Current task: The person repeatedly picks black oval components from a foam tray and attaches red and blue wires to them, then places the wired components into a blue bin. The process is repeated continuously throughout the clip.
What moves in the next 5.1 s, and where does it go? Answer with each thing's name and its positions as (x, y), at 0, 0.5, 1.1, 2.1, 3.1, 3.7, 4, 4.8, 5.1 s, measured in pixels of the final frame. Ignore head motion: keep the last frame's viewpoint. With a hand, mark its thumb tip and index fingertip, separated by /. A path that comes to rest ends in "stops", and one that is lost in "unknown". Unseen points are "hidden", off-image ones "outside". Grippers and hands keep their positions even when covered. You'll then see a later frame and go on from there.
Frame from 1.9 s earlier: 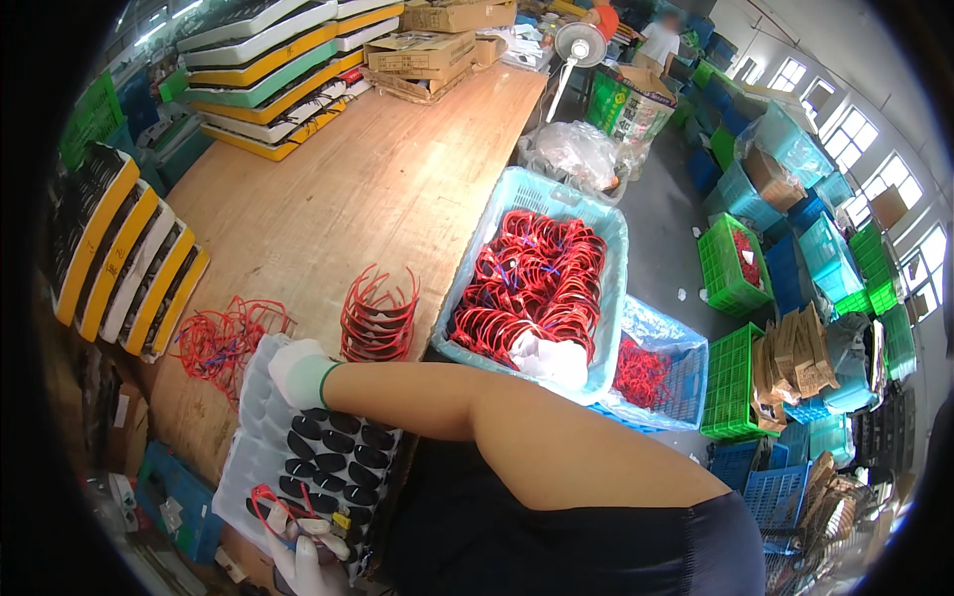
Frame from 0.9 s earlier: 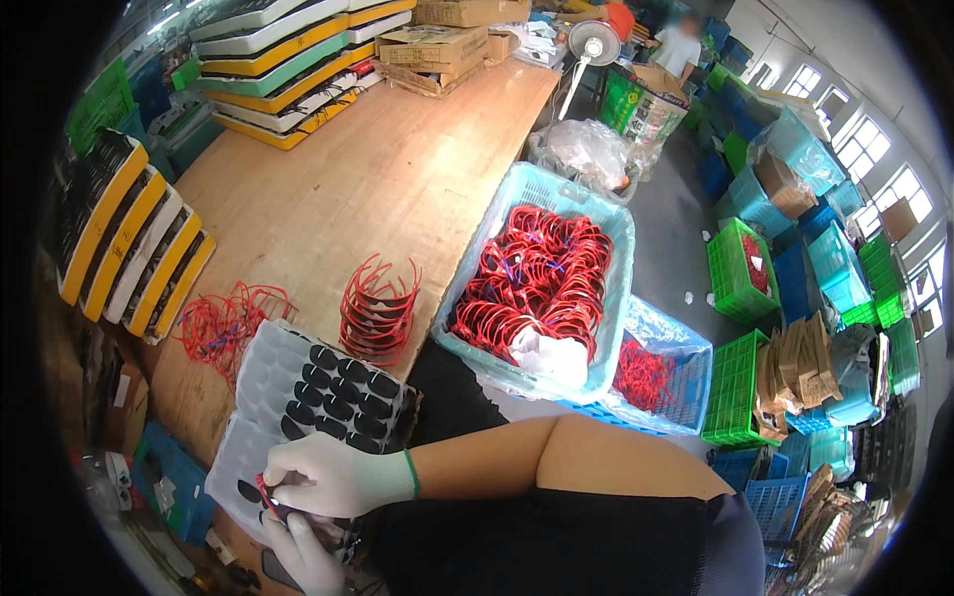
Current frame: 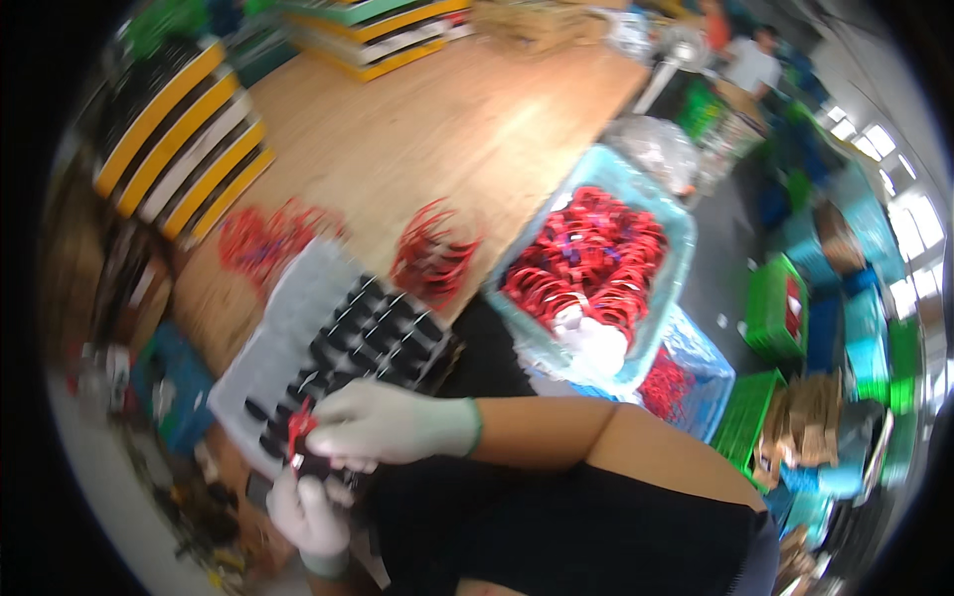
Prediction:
red and blue sunglasses frame: (301, 429) (322, 437) (345, 478) (321, 405) (302, 420) (293, 406) (293, 432) (301, 425) (279, 420)
black oval lens: (310, 459) (339, 452) hidden hidden hidden hidden hidden hidden hidden
black oval lens: (255, 410) (255, 410) (255, 410) (289, 444) (305, 438) (296, 422) (299, 450) (302, 439) (284, 434)
left hand: (304, 476)/(323, 464) (347, 476)/(333, 445) (307, 451)/(299, 433) (271, 436)/(268, 420) (273, 431)/(290, 401) (293, 435)/(300, 411) (301, 458)/(306, 424) (304, 448)/(316, 437) (285, 444)/(295, 437)
right hand: (316, 444)/(328, 459) (355, 464)/(357, 469) (385, 475)/(367, 464) (351, 434)/(335, 418) (335, 448)/(349, 445) (323, 439)/(332, 428) (331, 468)/(336, 456) (325, 454)/(343, 453) (317, 447)/(324, 437)

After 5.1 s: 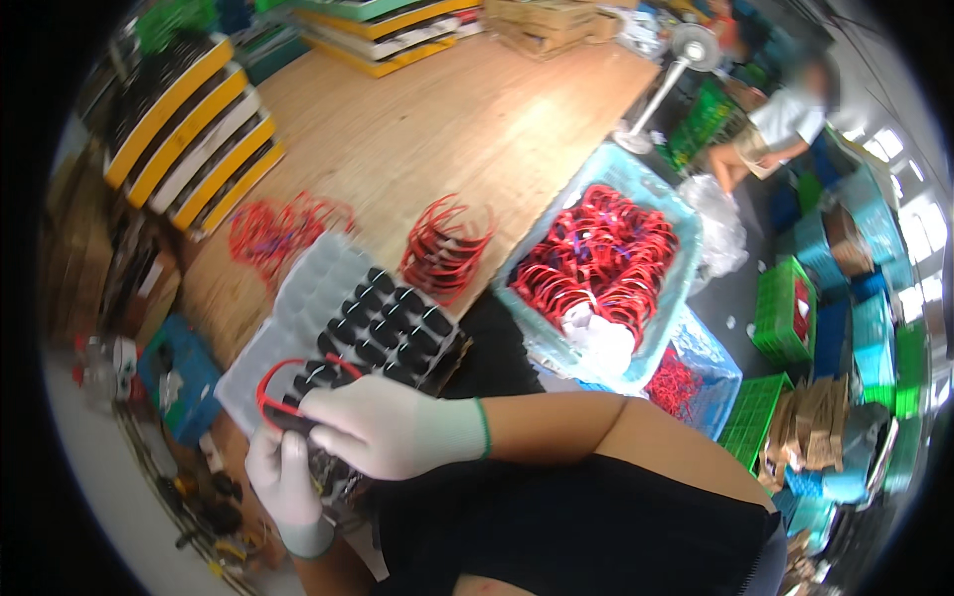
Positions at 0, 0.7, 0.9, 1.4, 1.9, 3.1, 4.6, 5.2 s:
red and blue sunglasses frame: (286, 408) (303, 416) (306, 425) (307, 425) (342, 377) (452, 235) (439, 247) (439, 247)
red and blue sunglasses frame: hidden hidden hidden hidden hidden (205, 384) (366, 445) (355, 446)
black oval lens: (291, 422) (301, 429) (313, 438) (323, 433) (347, 370) (441, 234) hidden hidden
black oval lens: (437, 322) (437, 322) (437, 322) (437, 322) (437, 322) (437, 322) (411, 437) (404, 438)
left hand: (291, 432)/(302, 426) (299, 436)/(309, 410) (317, 447)/(313, 414) (333, 450)/(329, 418) (354, 397)/(351, 388) (169, 361)/(183, 358) (382, 477)/(386, 467) (361, 481)/(370, 475)
right hand: (324, 436)/(331, 426) (329, 435)/(339, 432) (332, 443)/(336, 438) (346, 436)/(365, 441) (368, 377)/(372, 385) (452, 226)/(460, 232) (379, 431)/(375, 448) (372, 442)/(375, 459)

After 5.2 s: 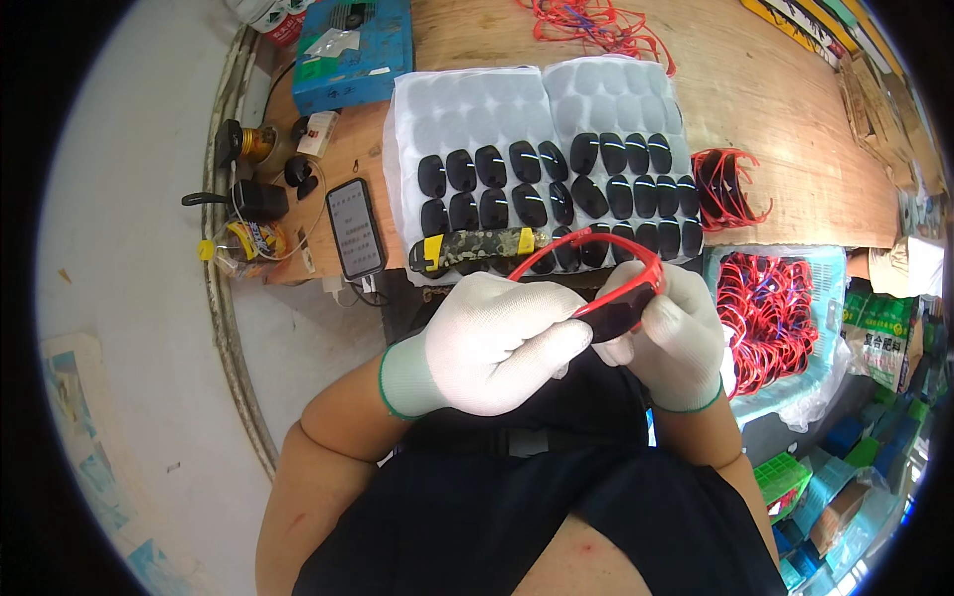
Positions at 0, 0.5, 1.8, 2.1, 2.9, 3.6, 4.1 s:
red and blue sunglasses frame: (608, 291) (629, 308) (670, 238) (658, 238) (620, 252) (624, 226) (628, 233)
black oval lens: (617, 314) (634, 334) (641, 288) (650, 300) hidden hidden hidden
black oval lens: (525, 161) (525, 161) (513, 154) (566, 184) (604, 265) (615, 232) (611, 243)
left hand: (575, 332)/(582, 332) (601, 364)/(639, 303) (517, 165)/(490, 141) (574, 197)/(548, 173) (593, 234)/(593, 242) (608, 264)/(617, 251) (605, 277)/(614, 268)
right hand: (651, 311)/(607, 320) (620, 351)/(603, 339) (647, 308)/(681, 216) (658, 292)/(664, 253) (626, 299)/(621, 298) (631, 274)/(629, 266) (631, 297)/(634, 281)

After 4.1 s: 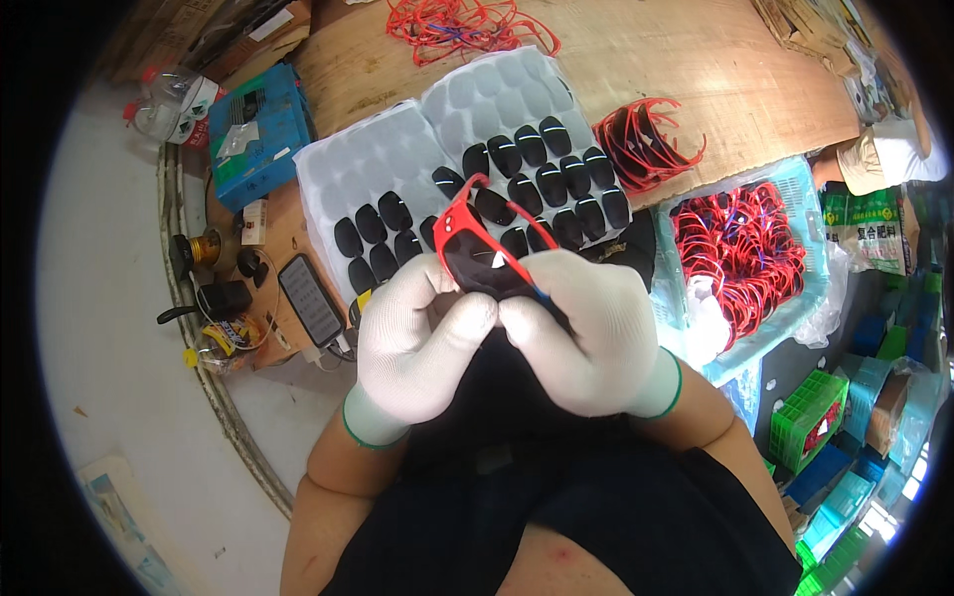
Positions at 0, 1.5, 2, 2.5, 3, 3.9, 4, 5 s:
red and blue sunglasses frame: (492, 250) (490, 256) (485, 255) (482, 268) (497, 264) (458, 221) (461, 220) (437, 272)
black oval lens: (480, 265) (470, 257) (471, 274) (465, 284) (488, 277) (465, 240) (465, 237) (445, 278)
left hand: (479, 302)/(492, 288) (435, 264)/(469, 260) (442, 267)/(473, 261) (463, 306)/(472, 306) (481, 302)/(473, 318) (445, 267)/(451, 256) (449, 263)/(456, 255) (415, 303)/(439, 245)
right hand: (514, 313)/(511, 296) (522, 297)/(491, 282) (510, 302)/(505, 305) (516, 312)/(514, 323) (505, 320)/(503, 292) (485, 275)/(482, 273) (490, 270)/(486, 274) (460, 314)/(469, 294)

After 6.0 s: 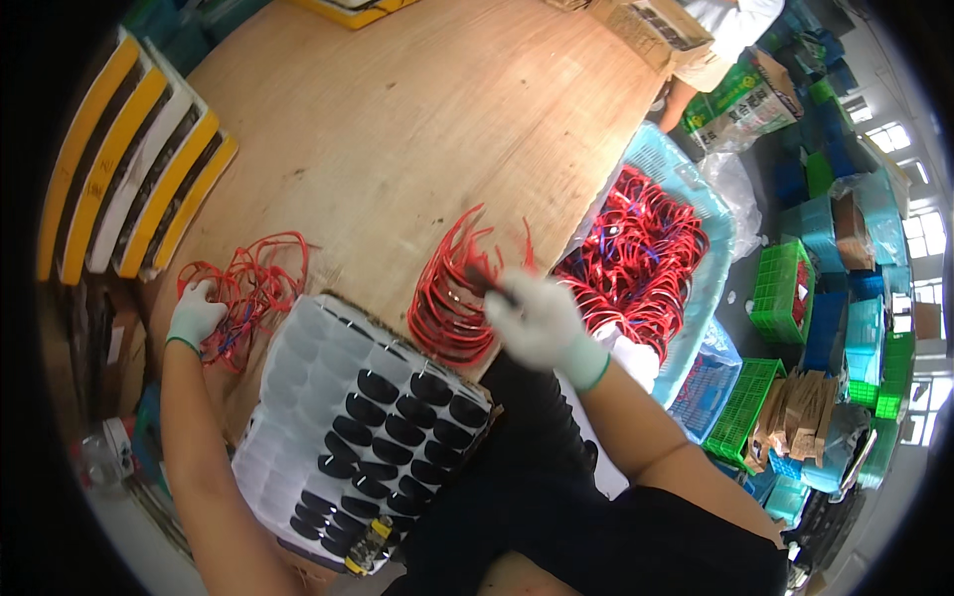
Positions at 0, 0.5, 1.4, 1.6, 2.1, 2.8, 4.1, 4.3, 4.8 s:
red and blue sunglasses frame: (486, 276) (472, 257) (478, 263) stops
red and blue sunglasses frame: hidden hidden hidden hidden (211, 376) (219, 489) outside (378, 584) (415, 585)
black oval lens: (431, 389) (431, 389) (431, 389) (431, 389) (431, 389) (389, 368) (420, 572) (400, 577) (434, 570)
tangled pile of red frames: (246, 295) (242, 338) (232, 350) (239, 332) (250, 318) (240, 325) stops
left hand: (220, 305)/(210, 290) (192, 390)/(185, 373) (182, 397)/(182, 391) (168, 366)/(164, 367) (198, 365)/(211, 371) (255, 500)/(236, 477) outside/(335, 569) (429, 583)/(382, 562) outside/(433, 592)
right hand: (490, 302)/(496, 297) (473, 253)/(484, 254) (470, 326)/(467, 310) (458, 338)/(451, 321) (442, 359)/(434, 342) (393, 381)/(387, 354) (430, 588)/(408, 584) (411, 590)/(389, 589) (433, 592)/(419, 583)

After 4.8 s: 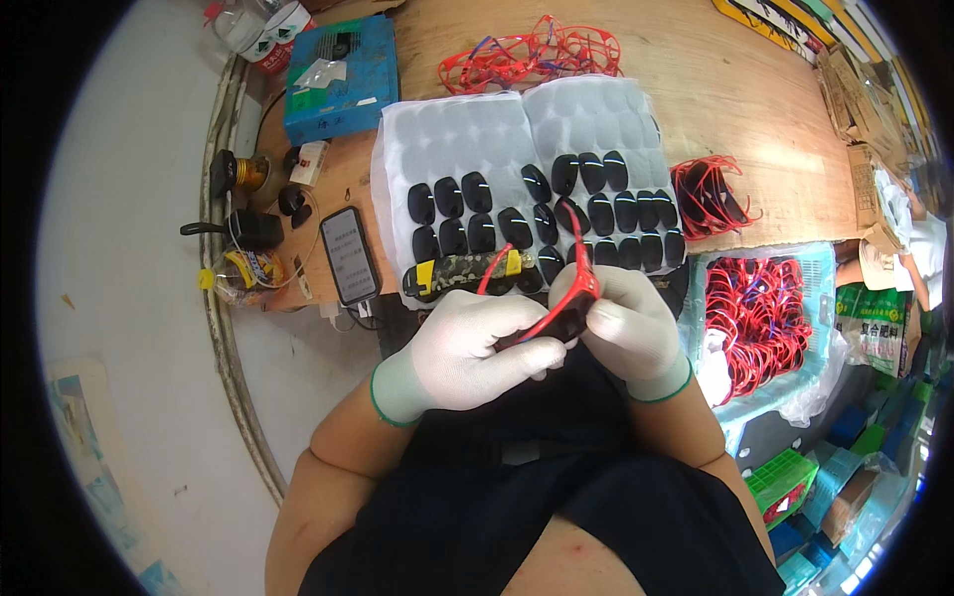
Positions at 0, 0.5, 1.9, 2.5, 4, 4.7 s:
red and blue sunglasses frame: (559, 305) (564, 311) (552, 291) (608, 312) (578, 235) (552, 247)
black oval lens: (568, 320) (569, 331) (548, 307) (599, 333) (578, 280) hidden
black oval lens: (514, 228) (514, 228) (514, 228) (514, 228) (543, 237) (526, 267)
left hand: (550, 350)/(546, 340) (548, 370)/(539, 361) (548, 328)/(551, 285) (577, 357)/(606, 321) (527, 243)/(528, 218) (506, 228)/(528, 232)
right hand: (600, 313)/(556, 311) (592, 322)/(562, 321) (570, 331)/(564, 329) (620, 332)/(644, 280) (579, 299)/(586, 277) (566, 320)/(561, 303)

